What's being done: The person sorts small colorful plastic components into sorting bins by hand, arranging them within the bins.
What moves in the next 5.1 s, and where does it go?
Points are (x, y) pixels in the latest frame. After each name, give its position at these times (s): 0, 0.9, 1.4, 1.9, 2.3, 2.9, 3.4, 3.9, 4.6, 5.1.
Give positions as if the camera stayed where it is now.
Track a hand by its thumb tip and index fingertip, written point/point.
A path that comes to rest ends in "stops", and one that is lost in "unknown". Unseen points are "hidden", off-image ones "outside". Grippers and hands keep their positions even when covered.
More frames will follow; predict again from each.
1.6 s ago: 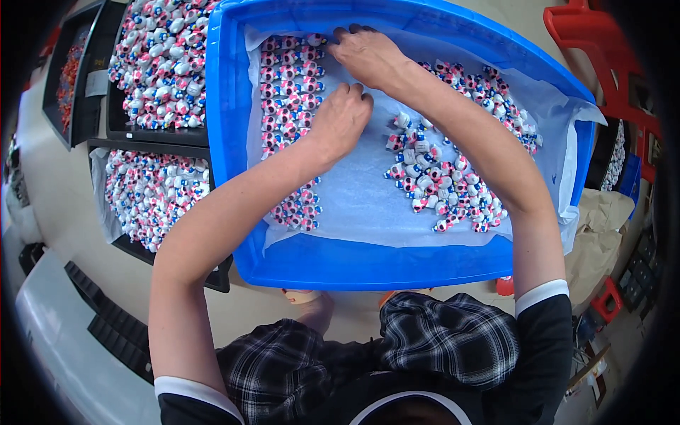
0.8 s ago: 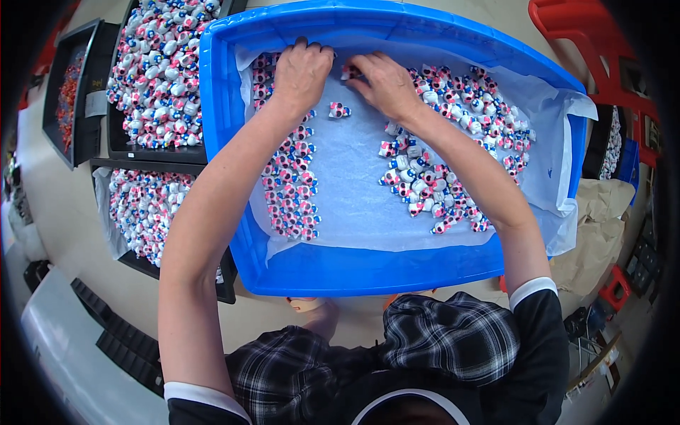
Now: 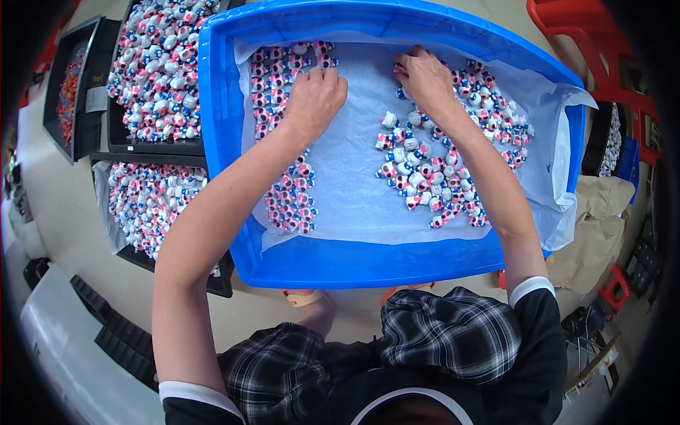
small white, pink and blue toy figure: hidden hidden (394, 84) (335, 103) (324, 104) (324, 104) (324, 104) (324, 104) hidden hidden
small white, pink and blue toy figure: (390, 120) (390, 120) (364, 132) (337, 146) (330, 139) (330, 122) (324, 122) hidden hidden hidden
small white, pink and blue toy figure: (401, 69) (320, 91) (320, 91) (320, 91) (320, 91) (320, 91) (320, 91) (320, 91) hidden hidden
left hand: (327, 93)/(327, 89) (328, 141)/(322, 133) (387, 132)/(392, 121) (341, 149)/(338, 135) (335, 146)/(327, 131) (321, 141)/(316, 129) (316, 129)/(316, 113) (327, 132)/(331, 121) (339, 184)/(343, 173) (341, 201)/(343, 190)
right hand: (399, 72)/(399, 60) (369, 76)/(374, 60) (402, 92)/(396, 72) (339, 109)/(342, 95) (338, 113)/(338, 98) (329, 134)/(328, 121) (331, 125)/(336, 103) (402, 99)/(403, 84) unknown

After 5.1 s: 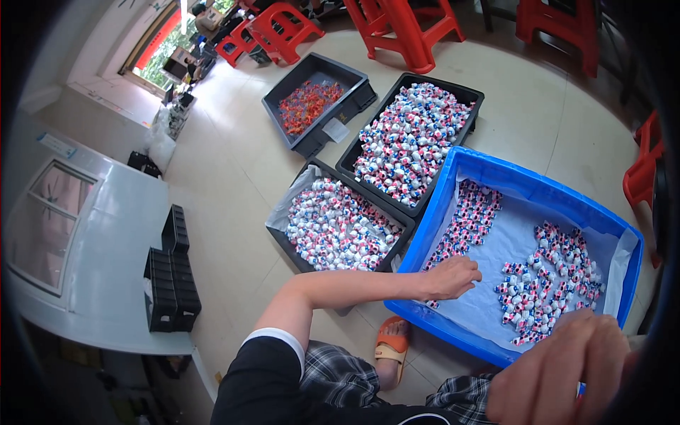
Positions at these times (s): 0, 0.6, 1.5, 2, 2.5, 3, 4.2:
blue plastic bin with paper liner: (515, 258) (515, 258) (509, 269) (518, 274) (523, 273) (520, 284) (278, 254)
left hand: (471, 287)/(476, 280) (464, 366)/(477, 373) (418, 254)/(411, 245) (426, 253)/(416, 252) (417, 262)/(407, 253) (386, 281)/(380, 271) (254, 252)/(261, 255)

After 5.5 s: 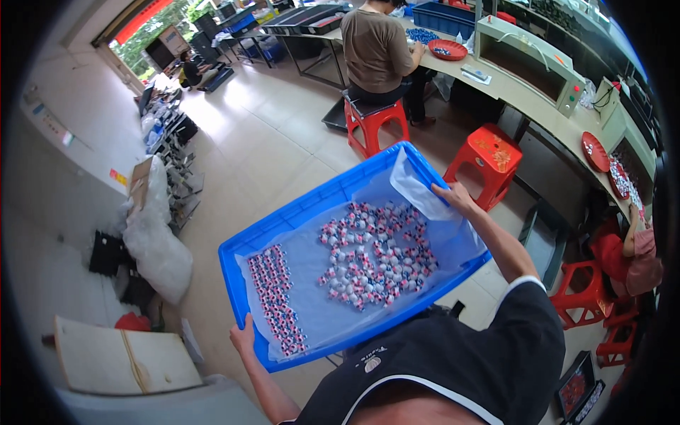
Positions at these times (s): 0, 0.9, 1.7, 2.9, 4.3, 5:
blue plastic bin with paper liner: (351, 260) (304, 132) (322, 104) (326, 98) (329, 100) (313, 113)
gray bin partly filled with red pieces: hidden (290, 44) (290, 44) (290, 44) (290, 44) (253, 70)
left hand: (246, 315)/(242, 323) (221, 162)/(215, 171) (268, 103)/(263, 110) (278, 97)/(272, 103) (281, 95)/(274, 100) (220, 103)/(217, 112)
right hand: (434, 186)/(441, 195) (381, 110)/(388, 122) (390, 115)/(392, 123) (388, 108)/(392, 118) (391, 112)/(396, 124) (351, 99)/(357, 101)

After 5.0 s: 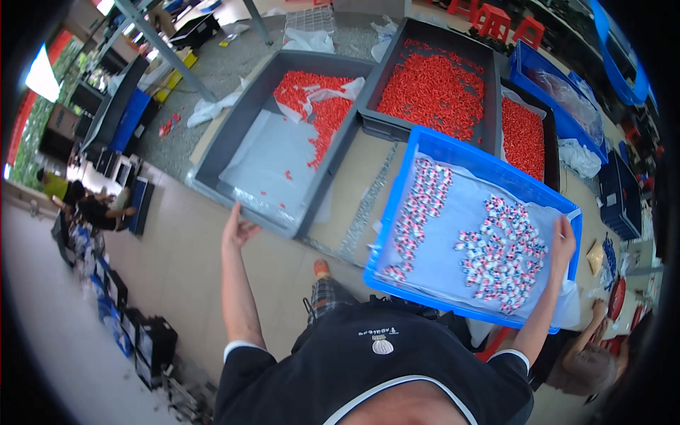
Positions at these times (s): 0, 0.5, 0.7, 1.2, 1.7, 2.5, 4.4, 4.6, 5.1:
gray bin partly filled with red pieces: (285, 138) (234, 107) (236, 92) (251, 63) (273, 46) (302, 33) (341, 91) (341, 91) hidden
left hand: (239, 201)/(243, 208) (261, 212)/(266, 211) (249, 205)/(253, 205) (267, 171)/(269, 172) (295, 128)/(298, 130) (314, 92)/(318, 94) (264, 197)/(261, 195) (294, 254)/(290, 251) (486, 337)/(483, 335)
right hand: (555, 221)/(560, 215) (326, 156)/(345, 162) (325, 160)/(332, 154) (345, 128)/(350, 124) (363, 89)/(367, 86) (395, 148)/(397, 146) outside unknown

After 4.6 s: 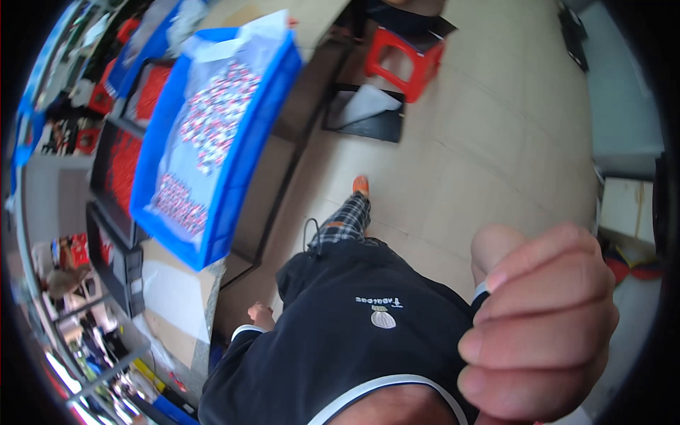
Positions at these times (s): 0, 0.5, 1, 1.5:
left hand: (258, 304)/(257, 306) (366, 103)/(365, 106) (464, 63)/(460, 65) (465, 21)/(465, 23)

